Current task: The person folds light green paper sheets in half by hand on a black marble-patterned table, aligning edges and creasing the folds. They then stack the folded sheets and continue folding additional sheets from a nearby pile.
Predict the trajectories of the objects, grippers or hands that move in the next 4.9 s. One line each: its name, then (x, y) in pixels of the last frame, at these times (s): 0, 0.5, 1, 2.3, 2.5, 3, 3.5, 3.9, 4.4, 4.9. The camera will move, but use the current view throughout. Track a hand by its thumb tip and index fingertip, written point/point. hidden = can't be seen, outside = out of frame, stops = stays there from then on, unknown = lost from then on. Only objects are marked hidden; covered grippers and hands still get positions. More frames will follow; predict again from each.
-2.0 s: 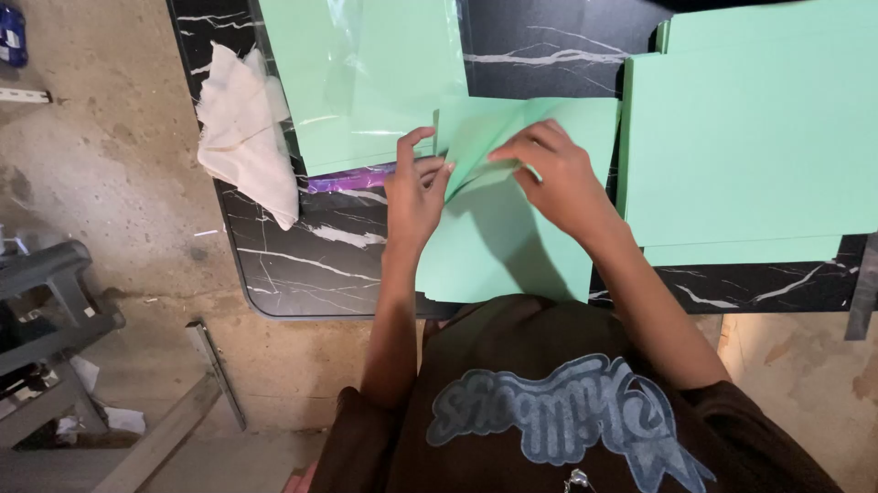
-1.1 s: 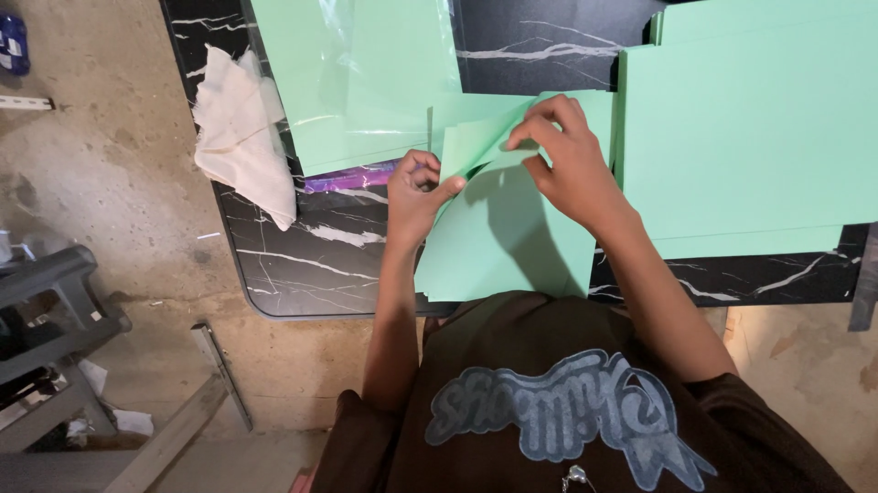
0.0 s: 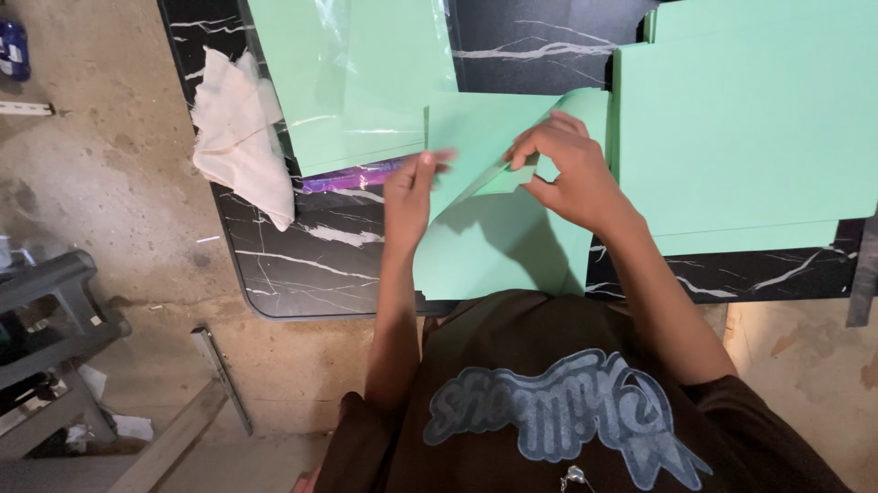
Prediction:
left hand: (431, 156)/(449, 156) (449, 153)/(431, 129) (438, 147)/(433, 139) (451, 141)/(425, 110) (441, 143)/(417, 112) (462, 155)/(437, 111) (455, 139)/(429, 111) (465, 157)/(428, 92) (463, 161)/(445, 121) (468, 169)/(443, 120)
right hand: (525, 176)/(521, 164) (521, 180)/(514, 162) (519, 172)/(509, 161) (537, 181)/(516, 172) (513, 170)/(503, 149) (500, 155)/(490, 143) (510, 170)/(499, 161) (505, 164)/(478, 117) (518, 171)/(503, 161) (513, 174)/(503, 163)

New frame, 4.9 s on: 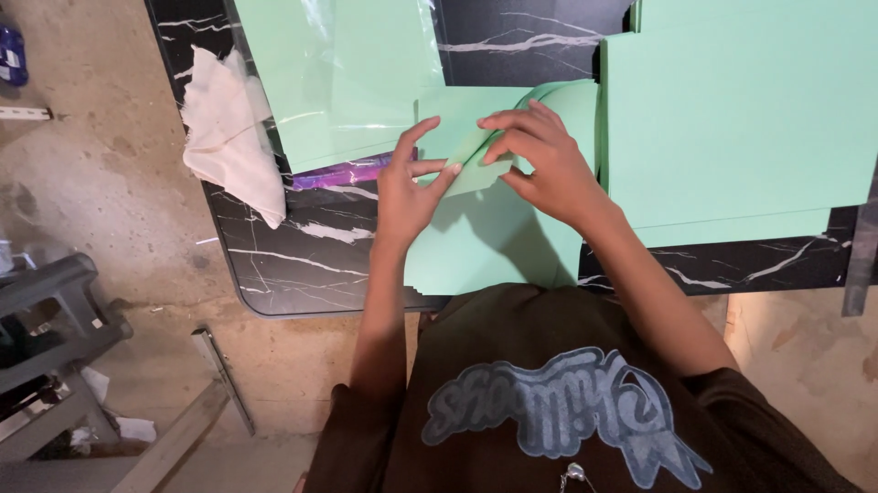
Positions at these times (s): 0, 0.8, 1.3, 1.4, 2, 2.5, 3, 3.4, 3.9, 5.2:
left hand: (460, 167)/(435, 119) (441, 147)/(428, 134) (466, 164)/(430, 136) (449, 156)/(429, 130) (454, 126)/(431, 126) (437, 136)/(436, 114) (458, 141)/(452, 113) (455, 154)/(446, 111) (442, 148)/(454, 142) (449, 134)/(416, 83)
right hand: (505, 172)/(494, 160) (512, 169)/(501, 140) (503, 165)/(487, 139) (504, 166)/(496, 151) (517, 172)/(496, 162) (503, 165)/(492, 155) (493, 162)/(481, 154) (494, 163)/(482, 153) (495, 168)/(486, 155) (494, 161)/(472, 119)

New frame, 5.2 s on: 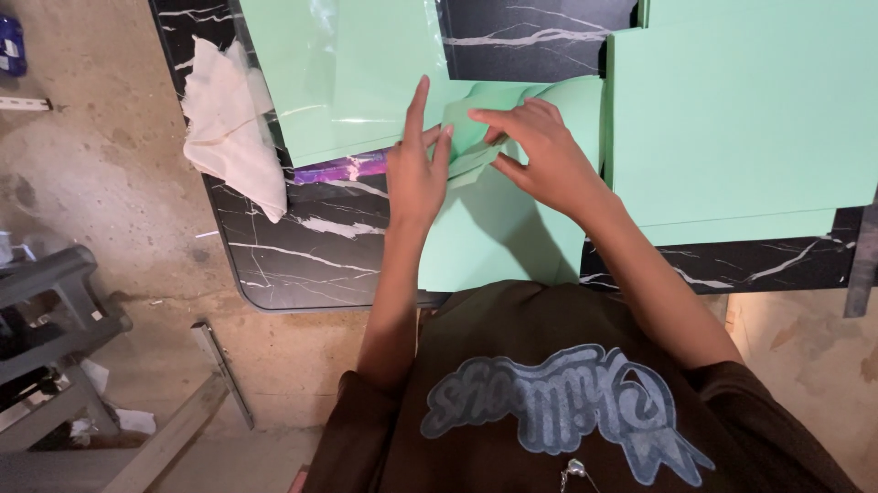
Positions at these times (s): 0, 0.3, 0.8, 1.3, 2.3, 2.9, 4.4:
left hand: (449, 131)/(415, 79) (474, 146)/(433, 85) (465, 154)/(418, 90) (439, 127)/(414, 88) (435, 127)/(432, 111) (437, 112)/(407, 90) (460, 132)/(422, 141)
right hand: (495, 158)/(472, 116) (497, 155)/(466, 129) (513, 161)/(495, 155) (500, 163)/(497, 147) (498, 169)/(473, 132) (506, 162)/(492, 146) (500, 167)/(497, 150)

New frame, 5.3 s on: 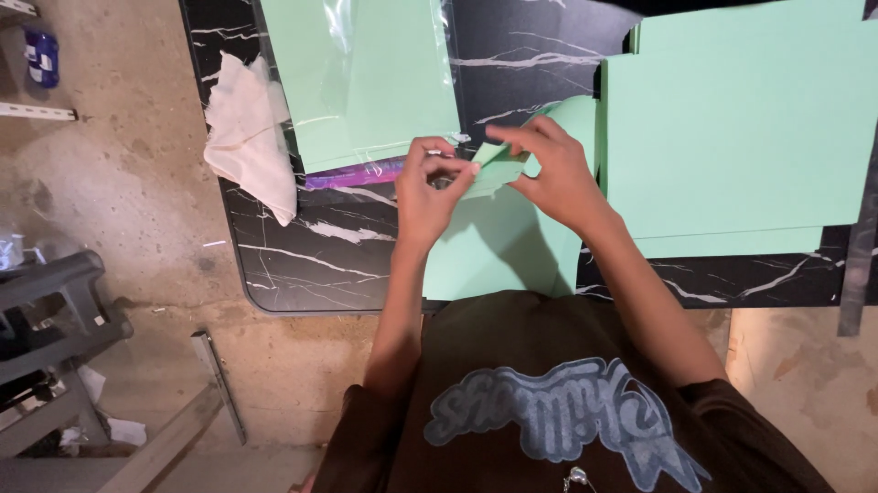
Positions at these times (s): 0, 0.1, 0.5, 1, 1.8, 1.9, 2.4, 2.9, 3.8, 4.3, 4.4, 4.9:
stack of light green paper sheets: (505, 207) (505, 207) (504, 206) (503, 206) (500, 202) (500, 203) (481, 212) (527, 201) (574, 215) (594, 189) (582, 180) (562, 236)
left hand: (475, 166)/(450, 151) (479, 171)/(451, 160) (461, 156)/(462, 145) (470, 158)/(464, 155) (444, 147)/(445, 143) (449, 159)/(451, 159) (410, 199)/(412, 195) (456, 265)/(431, 214) (490, 240)/(468, 223) (495, 211)/(485, 195) (489, 212)/(479, 194) (437, 263)/(454, 206)
right hand: (508, 177)/(490, 129) (504, 178)/(494, 147) (511, 176)/(490, 130) (505, 173)/(503, 147) (520, 184)/(518, 173) (522, 187)/(516, 173) (541, 181)/(649, 106) (588, 221)/(605, 195) (634, 220)/(660, 209) (622, 204)/(642, 188) (615, 203)/(632, 189) (613, 262)/(661, 209)

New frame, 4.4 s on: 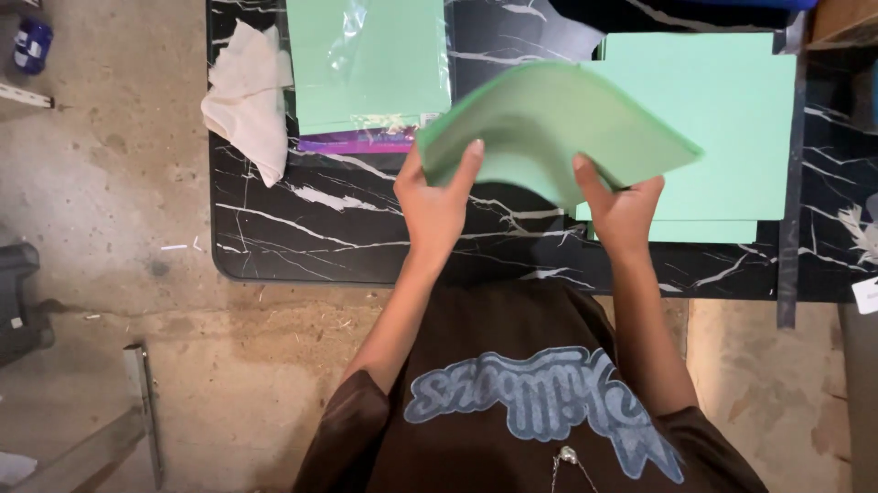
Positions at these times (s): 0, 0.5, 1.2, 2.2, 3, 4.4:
stack of light green paper sheets: (551, 130) (536, 165) (507, 186) (498, 183) (495, 179) (492, 172)
left hand: (473, 148)/(463, 133) (426, 171)/(441, 141) (449, 116)/(425, 106) (426, 133)/(433, 127) (411, 133)/(399, 122) (418, 147)/(414, 138)
right hand: (578, 161)/(592, 152) (580, 199)/(617, 145) (563, 151)/(575, 129) (467, 144)/(469, 135) stops

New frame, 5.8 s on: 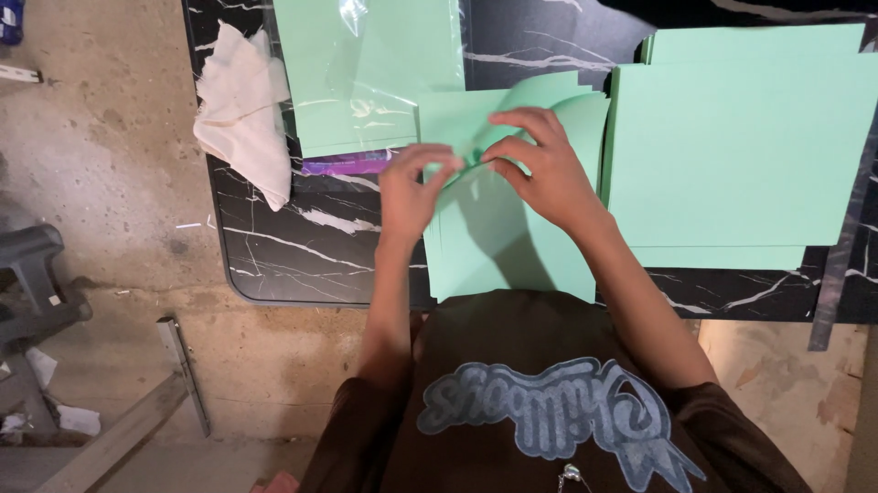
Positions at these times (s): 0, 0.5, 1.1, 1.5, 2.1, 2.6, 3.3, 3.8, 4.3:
left hand: (448, 159)/(445, 151) (444, 140)/(416, 120) (439, 158)/(439, 143) (451, 139)/(433, 123) (450, 154)/(441, 144) (461, 154)/(418, 151) (455, 154)/(434, 146) (459, 154)/(441, 140) (456, 151)/(441, 134)
right hand: (489, 167)/(490, 160) (487, 167)/(491, 154) (479, 152)/(469, 133) (494, 155)/(487, 149) (486, 154)/(477, 112) (495, 156)/(483, 112) (506, 157)/(490, 121) (510, 159)/(493, 122) (516, 159)/(503, 145)

